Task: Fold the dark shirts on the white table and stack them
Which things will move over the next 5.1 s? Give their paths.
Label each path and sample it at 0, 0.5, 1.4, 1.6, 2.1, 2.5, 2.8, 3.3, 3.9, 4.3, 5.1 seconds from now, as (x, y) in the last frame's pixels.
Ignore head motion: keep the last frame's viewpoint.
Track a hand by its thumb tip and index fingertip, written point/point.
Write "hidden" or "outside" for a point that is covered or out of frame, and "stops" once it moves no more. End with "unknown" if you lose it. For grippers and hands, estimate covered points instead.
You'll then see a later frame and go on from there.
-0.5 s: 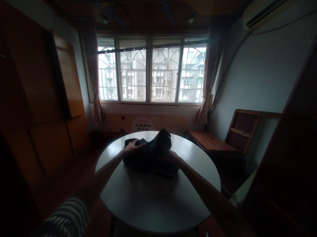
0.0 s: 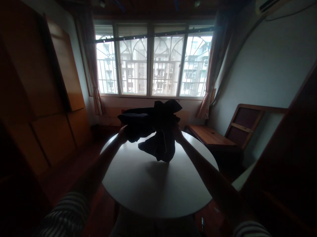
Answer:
pile of dark shirts: (151, 125) (153, 151) (149, 146) (139, 142) (138, 141) (131, 137) (128, 134) (129, 138) stops
right hand: (167, 125)/(164, 123) (161, 153)/(161, 145) (155, 160)/(155, 145) (149, 152)/(145, 140) (149, 153)/(152, 143) (141, 146)/(141, 139) (137, 142)/(137, 136) (172, 150)/(174, 152) (168, 158)/(166, 151) (164, 170)/(165, 153) (164, 169)/(166, 153)

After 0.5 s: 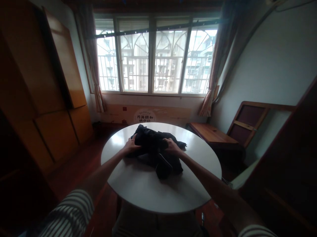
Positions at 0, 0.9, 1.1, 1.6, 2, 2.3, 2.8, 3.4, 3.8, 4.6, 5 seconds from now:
pile of dark shirts: (156, 147) (152, 143) (141, 139) (140, 138) (133, 134) (130, 131) (131, 134) stops
left hand: (142, 147)/(137, 135) (145, 154)/(141, 139) (143, 149)/(135, 138) (138, 156)/(134, 141) (137, 154)/(133, 139) (135, 148)/(130, 136) (154, 147)/(151, 152) (157, 156)/(159, 148) (157, 164)/(155, 150) stops
right hand: (163, 149)/(163, 141) (157, 156)/(157, 141) (151, 148)/(147, 137) (150, 149)/(154, 140) (142, 143)/(143, 135) (139, 139)/(138, 133) (174, 147)/(176, 149) (170, 154)/(168, 147) (166, 166)/(167, 150) (166, 165)/(168, 150) unknown

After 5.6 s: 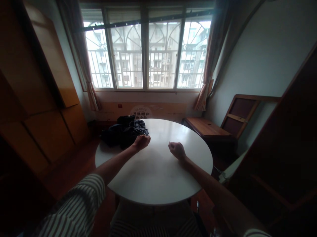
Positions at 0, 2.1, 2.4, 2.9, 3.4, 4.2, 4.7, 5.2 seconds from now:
dark gray polo shirt with white trim: hidden (163, 145) (162, 150) (165, 155) (162, 152) (162, 147) (158, 158) (159, 153)
left hand: (151, 140)/(149, 141) (146, 125)/(144, 120) (152, 139)/(149, 133) (153, 147)/(150, 141) (154, 126)/(153, 127) (152, 154)/(158, 150) (143, 145)/(147, 148) (159, 138)/(159, 135)
right hand: (168, 142)/(170, 151) (181, 135)/(180, 142) (173, 140)/(174, 135) (177, 144)/(182, 149) (163, 135)/(162, 134) (173, 155)/(170, 152) (169, 146)/(169, 145) (168, 135)/(165, 132)

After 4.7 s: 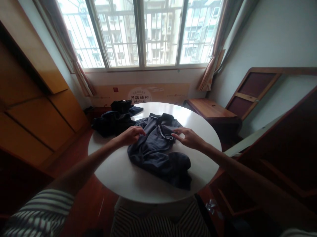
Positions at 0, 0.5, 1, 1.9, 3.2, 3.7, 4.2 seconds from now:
dark gray polo shirt with white trim: (159, 149) (160, 140) (161, 131) (160, 142) (165, 153) (165, 151) (166, 144)
left hand: (141, 135)/(146, 138) (160, 125)/(160, 121) (164, 146)/(159, 150) (129, 159)/(129, 142) (158, 128)/(156, 123) (159, 129)/(157, 123) (159, 122)/(156, 118)
right hand: (172, 135)/(171, 133) (170, 120)/(166, 118) (185, 141)/(173, 136) (193, 160)/(192, 156) (180, 120)/(180, 118) (169, 125)/(169, 120) (167, 119)/(165, 116)

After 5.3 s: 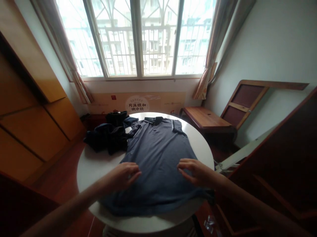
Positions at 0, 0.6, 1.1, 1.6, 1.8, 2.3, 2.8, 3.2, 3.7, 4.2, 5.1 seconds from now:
dark gray polo shirt with white trim: (157, 161) (159, 159) (160, 155) (161, 156) (161, 156) (161, 156) (161, 156) (161, 156) (162, 158) (162, 160) (157, 159)
left hand: (140, 173)/(137, 178) (153, 127)/(150, 123) (153, 127)/(150, 123) unknown
right hand: (181, 171)/(179, 174) (155, 127)/(156, 124) (159, 120)/(156, 119) (161, 120)/(157, 120) (162, 121)/(158, 121) (161, 121)/(158, 121) (162, 118)/(160, 119) (159, 123)/(156, 121) (172, 127)/(171, 123) (179, 126)/(177, 123) (163, 121)/(166, 119)

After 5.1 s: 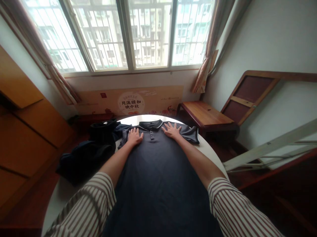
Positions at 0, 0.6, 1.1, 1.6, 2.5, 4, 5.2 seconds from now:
left hand: (144, 133)/(138, 128) (148, 153)/(152, 147) (145, 234)/(151, 203) (159, 176)/(159, 163) (159, 176)/(160, 164) (125, 139)/(125, 137) (129, 128)/(126, 126)
right hand: (162, 128)/(165, 124) (175, 184)/(167, 172) (203, 218)/(191, 199) (188, 126)/(189, 125) (180, 145)/(176, 135) outside (163, 130)/(161, 128)

